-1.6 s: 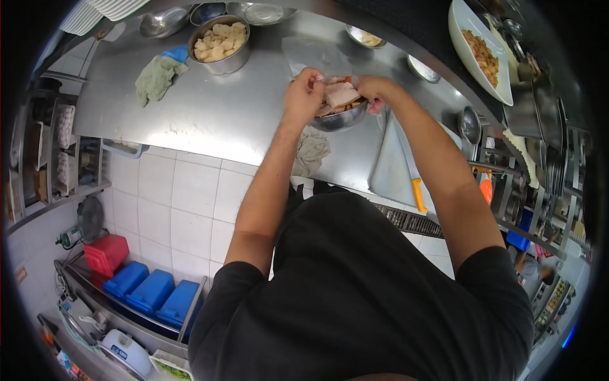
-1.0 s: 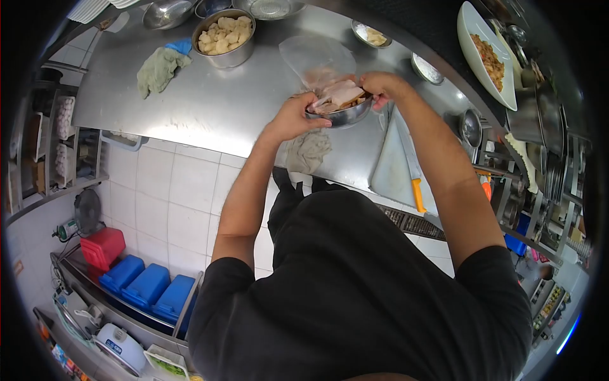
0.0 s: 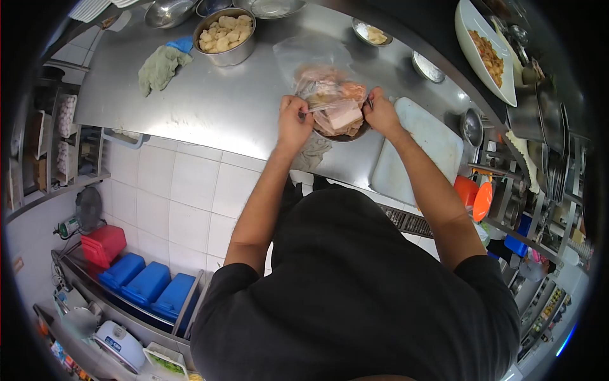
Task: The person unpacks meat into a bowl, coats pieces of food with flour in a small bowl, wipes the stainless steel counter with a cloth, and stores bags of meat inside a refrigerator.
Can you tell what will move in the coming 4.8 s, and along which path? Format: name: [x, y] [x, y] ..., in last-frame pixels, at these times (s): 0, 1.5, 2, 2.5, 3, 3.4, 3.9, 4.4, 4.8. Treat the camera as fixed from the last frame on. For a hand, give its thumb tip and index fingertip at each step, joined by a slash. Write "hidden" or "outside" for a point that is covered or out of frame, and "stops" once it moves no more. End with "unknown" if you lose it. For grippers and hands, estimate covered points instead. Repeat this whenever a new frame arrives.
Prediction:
clear plastic bag: [316, 72] [323, 70] [323, 61] [319, 59] [320, 65] [318, 69] [305, 84] [302, 87] [304, 92]
left hand: [308, 113]/[306, 109] [306, 94]/[299, 96] [324, 85]/[306, 83] [292, 77]/[291, 83] [302, 93]/[299, 95] [304, 99]/[305, 100] [298, 95]/[305, 101] [296, 106]/[301, 113] [304, 114]/[309, 118]
right hand: [369, 104]/[372, 97] [364, 97]/[362, 88] [354, 71]/[353, 63] [357, 61]/[357, 59] [359, 84]/[358, 83] [361, 88]/[360, 87] [359, 83]/[353, 81] [352, 89]/[351, 91] [357, 93]/[352, 92]

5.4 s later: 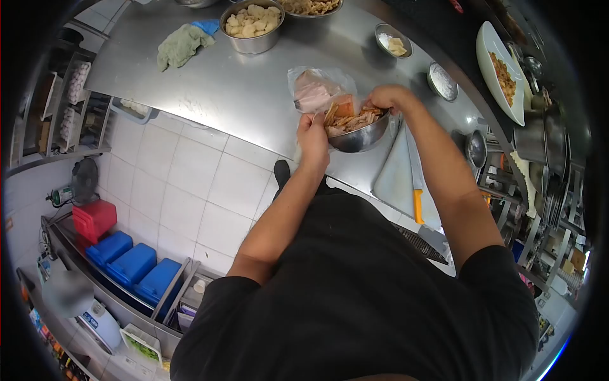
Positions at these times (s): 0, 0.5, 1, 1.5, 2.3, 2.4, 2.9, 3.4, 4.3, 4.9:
large steel mixing bowl: [357, 128] [365, 117] [375, 122] [380, 123] [371, 130] [379, 133] [476, 158] [428, 150] [455, 144] [475, 142]
clear plastic bag: [321, 90] [322, 88] [325, 85] [326, 86] [329, 86] [332, 88] [299, 71] [302, 76] [311, 76] [310, 83]
steel mixing bowl: [477, 148] [477, 148] [477, 148] [477, 148] [477, 148] [477, 148] [474, 152] [472, 157] [455, 149] [476, 142]
pile of meat pieces: [350, 117] [355, 108] [360, 107] [341, 99] [325, 88] [323, 87] [311, 80] [307, 84] stops
left hand: [319, 112]/[321, 120] [321, 105]/[324, 113] [321, 108]/[326, 117] [328, 105]/[332, 115] [304, 79]/[302, 86] [305, 69]/[301, 74] [278, 20]/[277, 27] [274, 33]/[273, 39] [281, 45]/[273, 50] [271, 79]/[262, 85]
right hand: [370, 104]/[372, 107] [375, 90]/[382, 92] [385, 90]/[392, 94] [388, 94]/[395, 95] [394, 110]/[403, 116] [401, 126]/[406, 135] [481, 169]/[476, 169] [470, 155]/[466, 162] [464, 155]/[459, 154] [465, 144]/[458, 152]

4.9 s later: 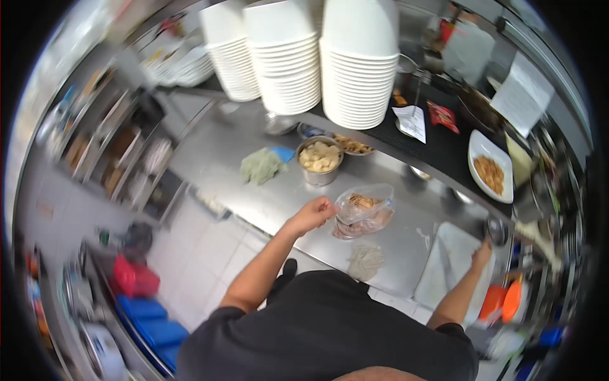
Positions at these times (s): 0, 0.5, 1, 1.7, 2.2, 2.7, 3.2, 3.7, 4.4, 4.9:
white paper tub: [225, 23] [225, 23] [225, 23] [152, 53] [147, 87] [265, 202] [289, 204] [278, 204] [248, 181] [248, 181]
steel colander: [353, 145] [353, 145] [353, 145] [353, 145] [353, 145] [353, 145] [353, 145] [357, 138] [333, 153] [306, 170]
pile of fried food strips: [352, 145] [352, 145] [352, 145] [352, 145] [352, 145] [352, 145] [352, 145] [355, 139] [326, 151] [295, 171]
left hand: [337, 209]/[330, 212] [258, 154]/[257, 146] [192, 96]/[184, 89] [211, 71]/[171, 54] [231, 59]/[213, 38] [265, 202]/[273, 196] [283, 211]/[277, 206] [284, 214]/[281, 208] [266, 158]/[268, 155] [272, 165]/[278, 158]
right hand: [488, 237]/[483, 246] [270, 100]/[270, 87] [215, 18]/[223, 3] [141, 43]/[148, 37] [138, 55]/[153, 43] [294, 205]/[293, 207] [374, 144]/[380, 140] [373, 138]/[378, 134] [360, 161]/[361, 161] [330, 192]/[331, 195]

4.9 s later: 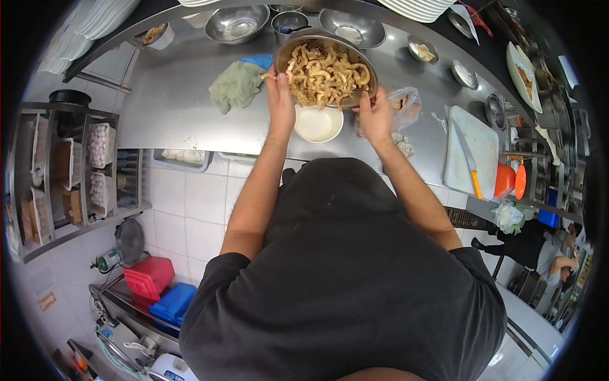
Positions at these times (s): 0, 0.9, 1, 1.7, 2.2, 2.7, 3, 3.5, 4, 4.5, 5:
white paper tub: [319, 123] [319, 123] [319, 123] [319, 123] [319, 123] [314, 106] [302, 99] stops
steel colander: [325, 70] [321, 63] [320, 65] [360, 28] [352, 28] stops
pile of fried food strips: [325, 75] [320, 101] [321, 103] [334, 109] [334, 109] [319, 107] [310, 102] [303, 101] stops
left hand: [281, 75]/[279, 65] [311, 105]/[285, 86] [313, 109]/[289, 90] [332, 122]/[323, 97] [290, 134]/[284, 136] [308, 118]/[293, 95] [321, 130]/[311, 104] [282, 128]/[275, 122] [269, 128]/[267, 130] [240, 107]/[237, 107] [252, 138]/[253, 138]
right hand: [363, 92]/[363, 94] [363, 91]/[363, 85] [365, 95]/[365, 91] [379, 36]/[377, 37] [355, 112]/[353, 92] [346, 113]/[345, 101] [325, 126]/[326, 113] [366, 110]/[364, 101] [339, 98]/[338, 96] [336, 132]/[336, 126] [309, 94]/[309, 87]

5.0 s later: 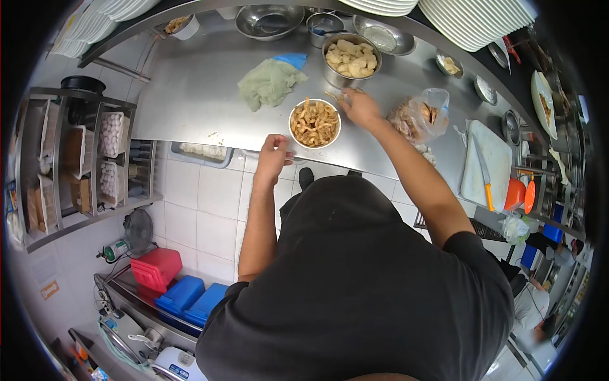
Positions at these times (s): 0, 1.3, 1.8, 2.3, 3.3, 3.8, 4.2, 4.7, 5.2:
white paper tub: [315, 124] [388, 202] [425, 345] outside [427, 374] hidden hidden hidden hidden
small steel bowl of flour: [485, 90] [485, 90] [485, 90] [485, 90] [484, 92] [520, 128] [513, 129] [519, 135] [519, 135]
pile of fried food strips: [314, 123] [384, 197] [424, 343] outside [428, 377] hidden hidden hidden hidden
left hand: [287, 140]/[287, 139] [361, 181]/[356, 176] [397, 241]/[404, 227] [400, 245]/[403, 231] [482, 87]/[475, 85] [519, 120]/[516, 121] [510, 131]/[504, 127] [517, 153]/[512, 141] [411, 255]/[406, 257]
right hand: [345, 100]/[345, 93] [390, 206]/[389, 199] [409, 334]/[407, 333] [394, 374]/[394, 371] [439, 278]/[436, 278] [457, 265]/[453, 266] [486, 261]/[483, 261] [482, 254]/[480, 254] [465, 235]/[467, 233]

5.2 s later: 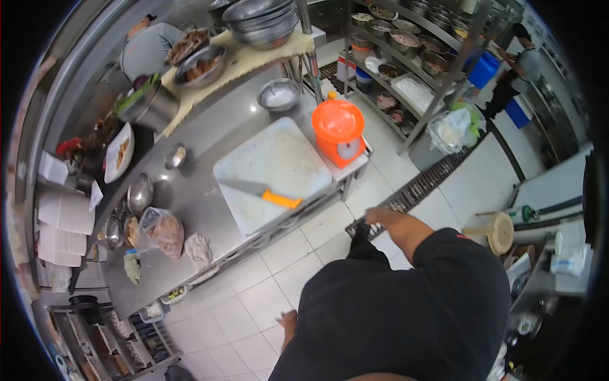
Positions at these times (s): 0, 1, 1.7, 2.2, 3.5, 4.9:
white paper tub of pale yellow food: hidden [103, 229] [103, 229] [103, 229] [107, 269] [110, 286]
left hand: [285, 307]/[283, 311] [259, 361]/[262, 360] [193, 345]/[197, 344] [172, 343]/[176, 343] [115, 317]/[118, 316] [102, 286]/[105, 285]
right hand: [365, 226]/[369, 221] [205, 305]/[206, 298] [112, 256]/[116, 253] [95, 246]/[95, 241] [108, 272]/[111, 273] [111, 284]/[112, 283]

